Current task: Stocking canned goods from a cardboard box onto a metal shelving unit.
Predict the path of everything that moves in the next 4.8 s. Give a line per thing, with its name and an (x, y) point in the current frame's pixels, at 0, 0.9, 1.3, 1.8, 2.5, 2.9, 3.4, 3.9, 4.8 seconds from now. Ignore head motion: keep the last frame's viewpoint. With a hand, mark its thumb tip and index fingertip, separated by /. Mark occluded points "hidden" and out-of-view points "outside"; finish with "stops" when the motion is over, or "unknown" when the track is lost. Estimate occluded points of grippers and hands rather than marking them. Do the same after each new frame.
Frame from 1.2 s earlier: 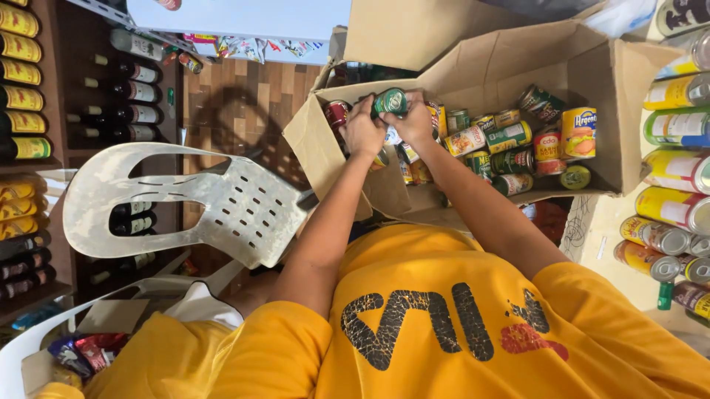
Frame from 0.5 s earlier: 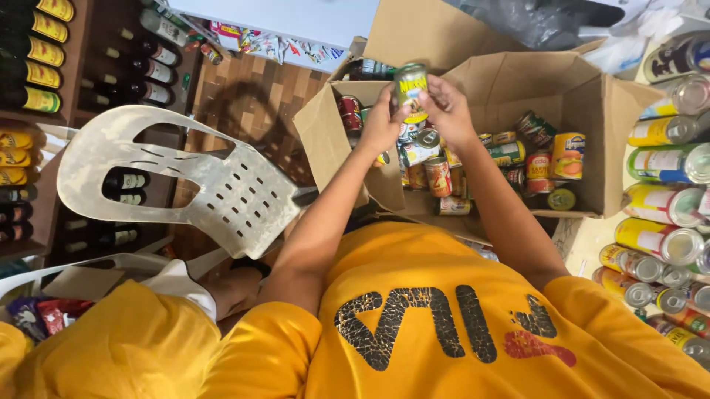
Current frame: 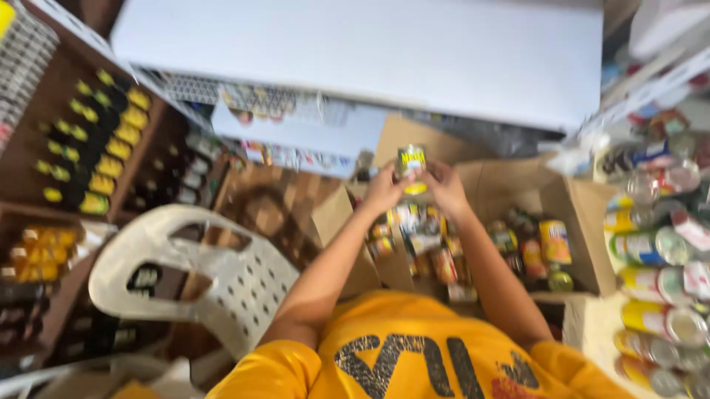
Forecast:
green and yellow Mega sardines can: (413, 168) outside outside outside outside outside outside outside hidden
left hand: (414, 177)/(408, 164) outside outside outside outside outside outside outside (372, 7)/outside
right hand: (418, 173)/(417, 164) outside outside outside outside outside outside outside outside

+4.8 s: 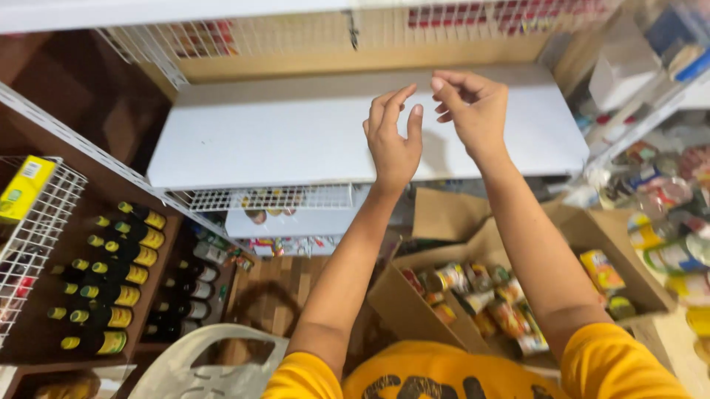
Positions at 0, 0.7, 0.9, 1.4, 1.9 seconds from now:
left hand: (419, 109)/(413, 88) (480, 255)/(484, 247) (451, 267)/(456, 256) (450, 262)/(441, 258) (463, 264)/(450, 266)
right hand: (437, 83)/(436, 75) (517, 241)/(518, 235) (492, 273)/(491, 272) (461, 279)/(453, 286) (464, 267)/(457, 274)

